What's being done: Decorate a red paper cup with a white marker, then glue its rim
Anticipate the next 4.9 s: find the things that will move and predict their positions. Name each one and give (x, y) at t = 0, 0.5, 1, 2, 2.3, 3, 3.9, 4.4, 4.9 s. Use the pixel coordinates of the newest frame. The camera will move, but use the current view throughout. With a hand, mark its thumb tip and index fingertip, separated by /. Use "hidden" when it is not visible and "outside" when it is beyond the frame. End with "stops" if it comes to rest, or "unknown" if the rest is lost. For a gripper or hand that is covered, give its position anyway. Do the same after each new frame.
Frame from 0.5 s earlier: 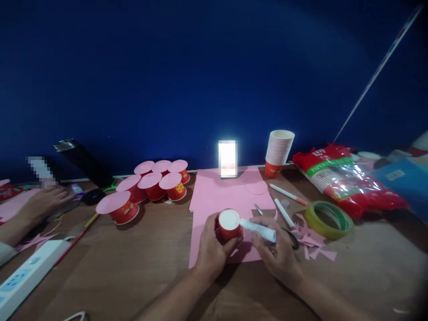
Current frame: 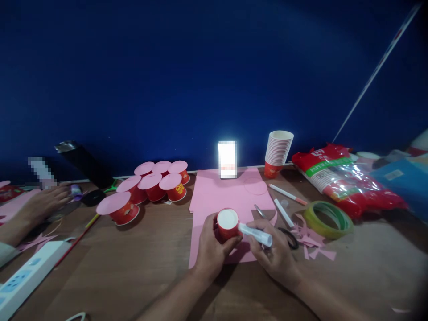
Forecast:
white marker-like tube: (256, 235) (259, 232) (260, 227) (259, 231) (259, 236) (258, 215) (256, 220) stops
right hand: (253, 235)/(249, 229) (255, 233)/(252, 227) (256, 229)/(253, 222) (254, 232)/(250, 225) (254, 237)/(250, 230) (256, 210)/(258, 216) (254, 216)/(253, 218) stops

